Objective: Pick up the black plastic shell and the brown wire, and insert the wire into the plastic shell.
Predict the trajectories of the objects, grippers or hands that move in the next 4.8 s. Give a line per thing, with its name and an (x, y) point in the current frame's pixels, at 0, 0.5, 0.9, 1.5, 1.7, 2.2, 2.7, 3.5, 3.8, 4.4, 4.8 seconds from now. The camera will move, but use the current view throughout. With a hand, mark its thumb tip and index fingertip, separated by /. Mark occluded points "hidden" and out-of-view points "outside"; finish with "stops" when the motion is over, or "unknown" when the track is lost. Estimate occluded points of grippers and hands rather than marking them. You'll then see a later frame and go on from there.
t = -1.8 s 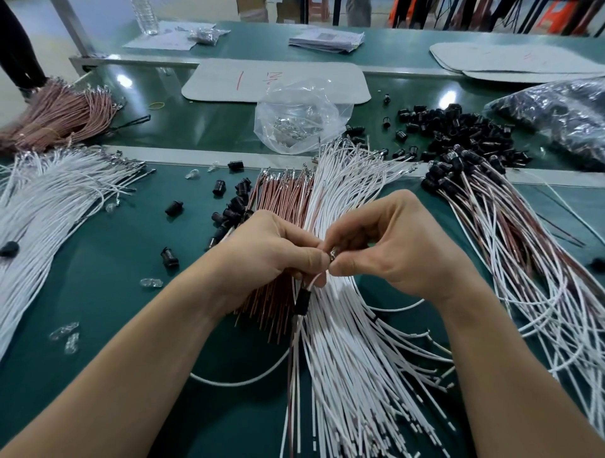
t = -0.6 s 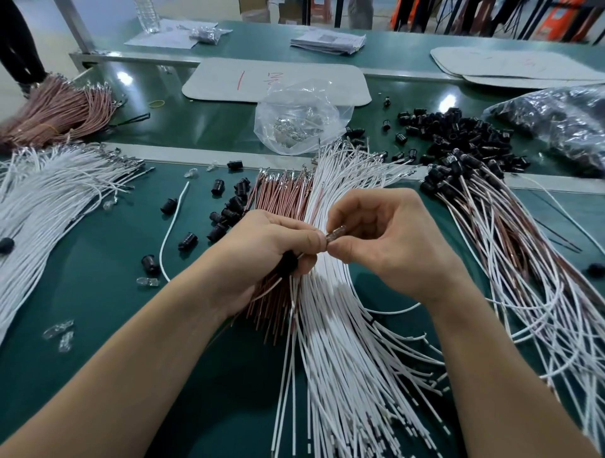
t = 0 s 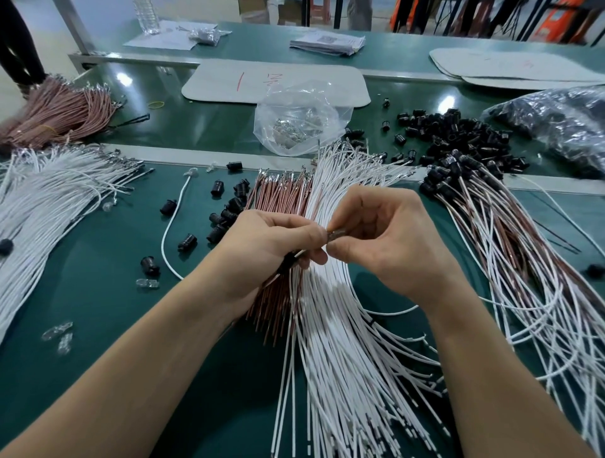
black plastic shell: (285, 263) (285, 261) (285, 264) (303, 246) (309, 240) (322, 226) (322, 220) (330, 221) (329, 222) (322, 227) (324, 223)
white wire: (180, 277) (179, 277) (178, 272) (254, 274) (265, 276) (180, 255) (182, 254) (194, 258) (197, 260) (197, 259) (197, 255)
small clear bulb: (337, 233) (335, 229) (339, 229) (349, 219) (340, 224) (344, 220) (344, 212) (348, 214) (348, 217) (334, 223) (338, 219)
left hand: (323, 236)/(329, 243) (323, 232)/(329, 233) (327, 234)/(332, 238) (310, 239)/(318, 235) (324, 230)/(330, 230) (320, 233)/(325, 232) (315, 229)/(321, 226) (324, 233)/(327, 234) (320, 233)/(327, 228) (321, 241)/(320, 229) (326, 235)/(325, 223)
right hand: (325, 246)/(333, 232) (325, 239)/(327, 230) (329, 238)/(328, 229) (335, 230)/(340, 219) (328, 234)/(328, 224) (331, 234)/(334, 217) (354, 199)/(320, 209) (354, 204)/(340, 211) (356, 208)/(339, 213) (336, 218)/(326, 223) (342, 209)/(326, 220)

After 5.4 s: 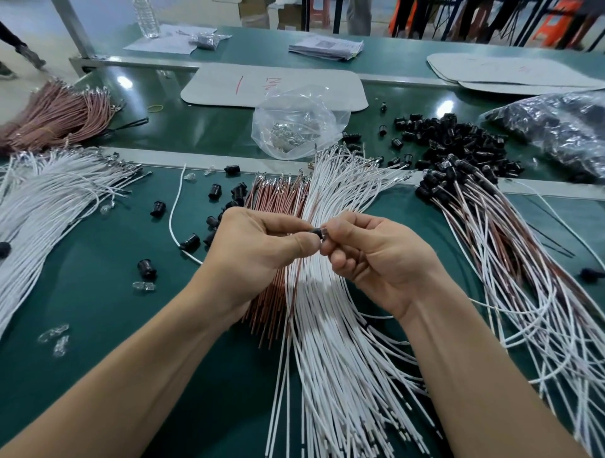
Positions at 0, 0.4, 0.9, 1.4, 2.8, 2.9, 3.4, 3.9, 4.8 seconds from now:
black plastic shell: (318, 233) (327, 224) (320, 223) (325, 214) (345, 191) (362, 189) (328, 224) (318, 217) (536, 69)
white wire: (199, 261) (205, 258) (202, 256) (207, 259) (227, 262) (221, 257) (300, 360) (296, 366) (480, 282)
brown wire: hidden hidden hidden hidden hidden (334, 234) (398, 325) (360, 268) hidden
small clear bulb: (324, 232) (340, 219) (333, 218) hidden hidden hidden hidden hidden hidden
left hand: (322, 240)/(321, 230) (315, 226)/(324, 236) (305, 225)/(311, 237) (312, 217)/(318, 238) (328, 216)/(330, 249) (321, 206)/(325, 233) (323, 218)/(316, 189) (319, 221)/(313, 201) (324, 229)/(327, 201)
right hand: (325, 224)/(331, 234) (343, 210)/(344, 217) (333, 208)/(305, 216) (335, 196)/(309, 213) (333, 197)/(324, 208) (357, 188)/(343, 198) (329, 205)/(329, 246) (320, 221)/(325, 254) (550, 93)/(511, 84)

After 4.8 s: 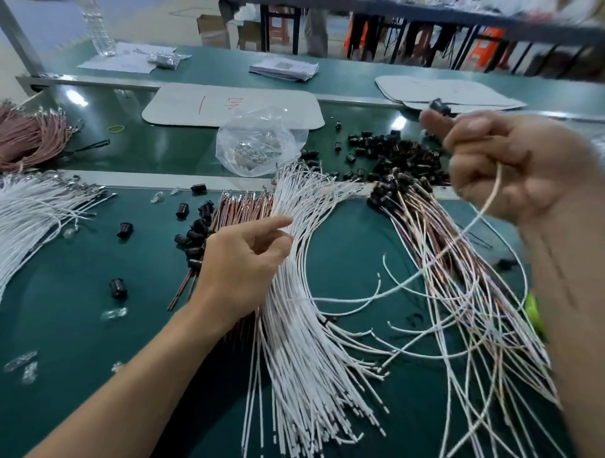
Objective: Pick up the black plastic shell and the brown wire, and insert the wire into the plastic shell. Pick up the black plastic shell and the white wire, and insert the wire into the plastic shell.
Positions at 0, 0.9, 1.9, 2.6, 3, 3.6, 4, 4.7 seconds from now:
white wire: hidden hidden (340, 201) (364, 180) (370, 212) (335, 183) (338, 182) (344, 186)
left hand: (287, 240)/(289, 214) (299, 248)/(276, 202) (304, 247)/(320, 249) (294, 248)/(305, 245) (299, 255)/(313, 249) (276, 228)/(274, 219) (187, 225)/(213, 217) (266, 235)/(261, 222)
right hand: (452, 126)/(424, 119) (300, 238)/(315, 249) (355, 165)/(363, 153) (375, 145)/(375, 134) (361, 160)/(347, 157) (309, 206)/(304, 206) (307, 208)/(298, 208) (319, 206)/(306, 213)

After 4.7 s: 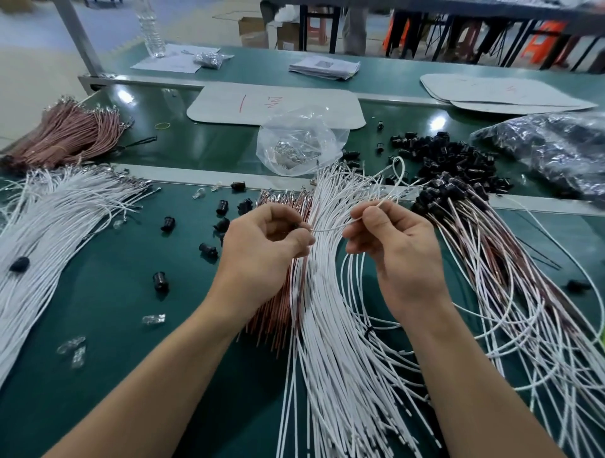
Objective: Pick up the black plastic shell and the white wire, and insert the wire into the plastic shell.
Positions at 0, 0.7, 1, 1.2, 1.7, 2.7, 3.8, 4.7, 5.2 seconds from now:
white wire: (394, 189) (395, 192) (397, 191) (399, 193) (411, 197) (393, 205) (330, 201) (318, 211) (335, 240)
black plastic shell: (299, 228) (308, 228) (310, 228) (312, 228) (312, 235) (315, 241) (418, 197) (358, 219) (346, 236)
left hand: (306, 236)/(302, 222) (317, 238)/(322, 223) (319, 235)/(321, 221) (320, 235)/(324, 223) (330, 247)/(325, 229) (328, 250)/(330, 232) (250, 228)/(235, 239) (275, 243)/(299, 224) (316, 228)/(312, 195)
right hand: (364, 209)/(351, 216) (368, 212)/(360, 218) (369, 212)/(360, 219) (370, 212)/(362, 217) (349, 223)/(355, 224) (326, 234)/(329, 247) (425, 194)/(414, 194) (369, 207)/(360, 213) (352, 215)/(346, 226)

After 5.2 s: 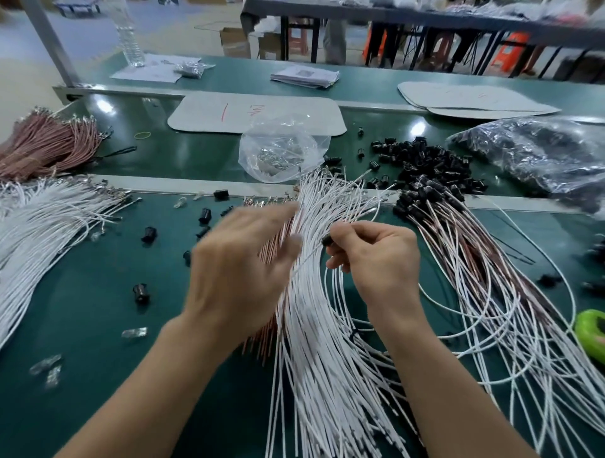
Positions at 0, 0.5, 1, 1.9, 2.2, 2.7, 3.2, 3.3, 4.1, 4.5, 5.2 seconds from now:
white wire: (317, 246) (311, 240) (224, 314) (220, 325) (219, 325) (222, 328) (217, 334) (216, 333) (214, 330) (215, 332) (133, 347)
black plastic shell: (328, 241) (326, 230) (232, 205) (233, 200) (234, 199) (251, 205) (255, 211) (251, 210) (244, 206) (256, 211) (259, 215)
left hand: (297, 234)/(292, 202) (306, 247)/(309, 233) (244, 207)/(251, 206) (241, 204)/(247, 203) (242, 204)/(247, 203) (256, 210)/(262, 209) (265, 213)/(268, 213) (262, 213)/(264, 213) (253, 209)/(258, 211) (264, 214)/(269, 214) (272, 218)/(266, 210)
right hand: (333, 220)/(328, 231) (331, 221)/(328, 226) (292, 241)/(294, 259) (308, 263)/(309, 261) (313, 231)/(312, 234) (316, 221)/(317, 221) (301, 218)/(298, 221) (281, 218)/(301, 227) (291, 236)/(290, 243) (319, 226)/(329, 233) (340, 202)/(338, 207)

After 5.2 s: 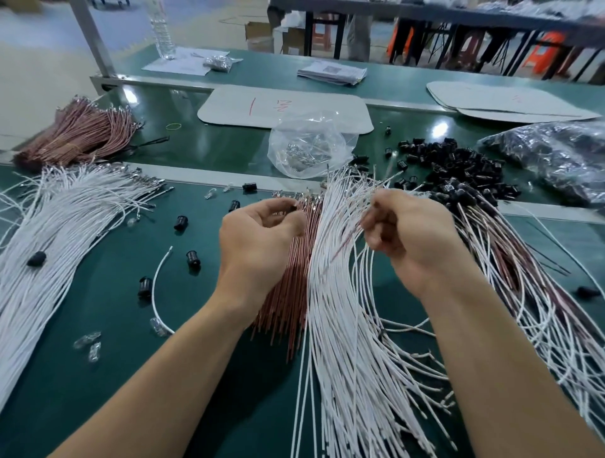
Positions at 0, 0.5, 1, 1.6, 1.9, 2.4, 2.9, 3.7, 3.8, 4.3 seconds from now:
white wire: (168, 330) (179, 333) (180, 332) (180, 333) (182, 334) (185, 336) (185, 339) (268, 335) (266, 341) (258, 332)
black plastic shell: (290, 210) (313, 232) (319, 234) (314, 232) (317, 235) (322, 239) (319, 236) hidden hidden hidden
brown wire: (359, 231) (401, 213) (397, 213) (406, 210) (408, 208) (434, 202) (426, 205) (302, 198) (284, 192) (297, 211)
left hand: (303, 213)/(298, 205) (325, 240)/(322, 228) (331, 239)/(330, 228) (325, 233)/(325, 222) (326, 238)/(326, 224) (330, 245)/(333, 224) (328, 245)/(329, 221) (309, 217)/(319, 220) (323, 218)/(327, 226) (272, 192)/(277, 190)
right hand: (372, 201)/(370, 206) (423, 199)/(422, 201) (412, 201)/(416, 201) (407, 203)/(417, 202) (365, 216)/(372, 210) (362, 218)/(365, 212) (359, 221)/(359, 218) (334, 239)/(333, 237) (315, 247)/(317, 246) (345, 250)/(359, 267)

